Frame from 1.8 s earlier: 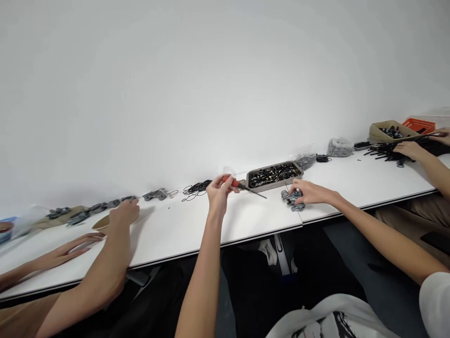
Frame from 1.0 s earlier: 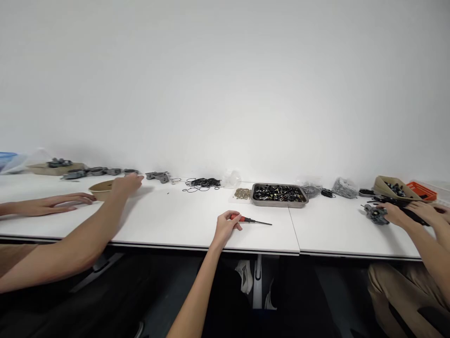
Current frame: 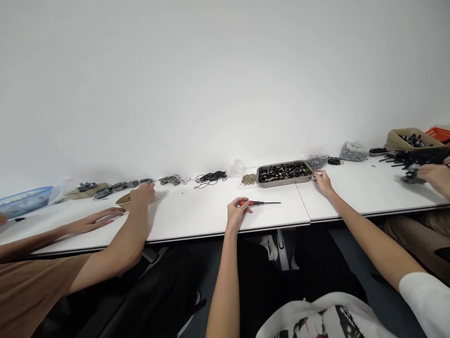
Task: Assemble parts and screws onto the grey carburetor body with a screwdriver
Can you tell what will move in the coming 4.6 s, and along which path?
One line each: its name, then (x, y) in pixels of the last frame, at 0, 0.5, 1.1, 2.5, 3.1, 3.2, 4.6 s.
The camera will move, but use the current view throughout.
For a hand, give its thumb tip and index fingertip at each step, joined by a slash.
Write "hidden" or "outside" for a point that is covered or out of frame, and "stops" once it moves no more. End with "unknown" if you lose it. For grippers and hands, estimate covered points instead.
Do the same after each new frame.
red-handled screwdriver: (259, 203) (258, 204) (259, 204) (259, 202) (259, 201) (259, 201) (269, 197)
left hand: (251, 200)/(247, 199) (251, 200)/(248, 200) (252, 200)/(248, 200) (251, 198)/(248, 199) (251, 197)/(247, 199) (251, 196)/(247, 198) (262, 194)/(264, 197)
right hand: (315, 173)/(314, 172) (317, 173)/(314, 178) (315, 173)/(314, 178) (305, 167)/(303, 163) (287, 170)/(296, 164) (286, 171)/(295, 164) (296, 164)/(294, 164)

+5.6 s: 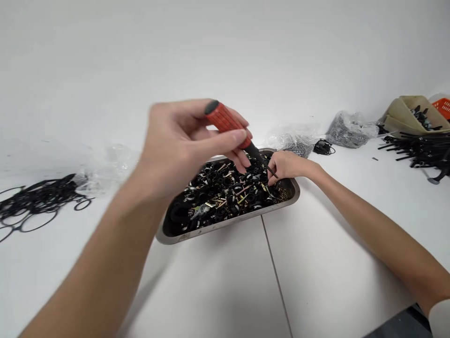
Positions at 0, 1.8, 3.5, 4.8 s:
red-handled screwdriver: (243, 140) hidden hidden (262, 172)

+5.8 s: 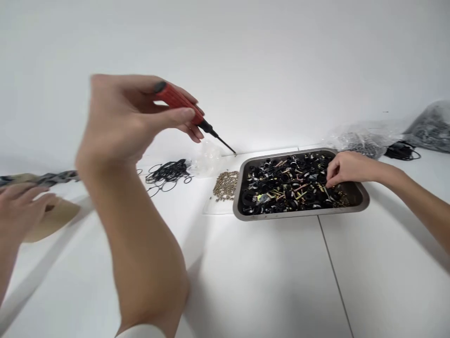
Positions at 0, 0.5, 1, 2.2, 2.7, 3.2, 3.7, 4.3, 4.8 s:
red-handled screwdriver: (250, 147) (209, 147) (209, 145) (313, 141) (337, 172) (325, 156) (267, 152) (221, 149) (220, 149)

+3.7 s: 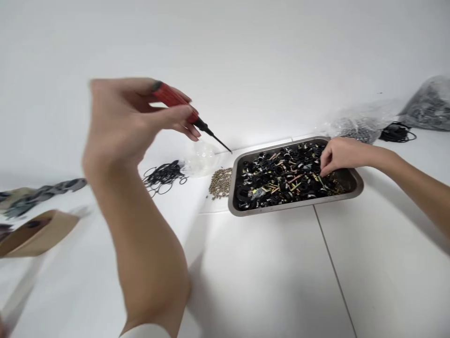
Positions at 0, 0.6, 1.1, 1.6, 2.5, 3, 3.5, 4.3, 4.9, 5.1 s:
red-handled screwdriver: (254, 144) (209, 145) (208, 145) (287, 125) (326, 162) (323, 156) (258, 115) (201, 142) (220, 113) (300, 139)

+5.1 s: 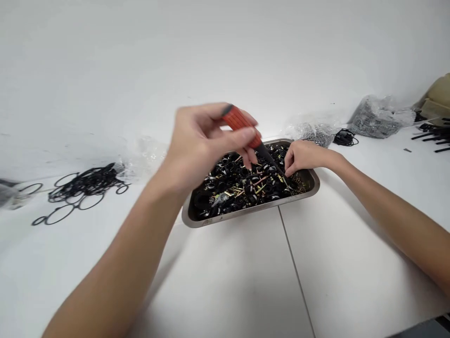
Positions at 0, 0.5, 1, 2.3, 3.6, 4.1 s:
red-handled screwdriver: (255, 141) (283, 163) (280, 157) (248, 134) hidden (107, 130)
left hand: (261, 135)/(251, 136) (296, 169)/(292, 171) (288, 164)/(289, 162) (258, 130)/(250, 129) unknown
right hand: (287, 174)/(287, 175) (287, 173)/(289, 171) (289, 172)/(289, 172) (289, 172)/(286, 172) (281, 164)/(284, 165) (278, 165)/(284, 163)

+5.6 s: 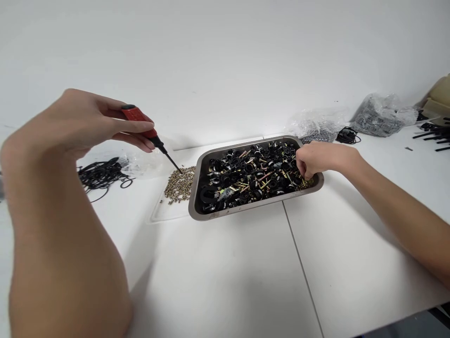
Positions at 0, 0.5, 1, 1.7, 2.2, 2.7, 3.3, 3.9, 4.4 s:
red-handled screwdriver: hidden hidden (109, 125) (87, 125) (151, 126) (222, 127) (283, 177) (308, 221) (288, 187)
right hand: (306, 181)/(308, 179) (309, 170)/(307, 175) (263, 170)/(267, 171) (200, 166)/(194, 170) (311, 159)/(306, 159) (308, 159)/(307, 152) stops

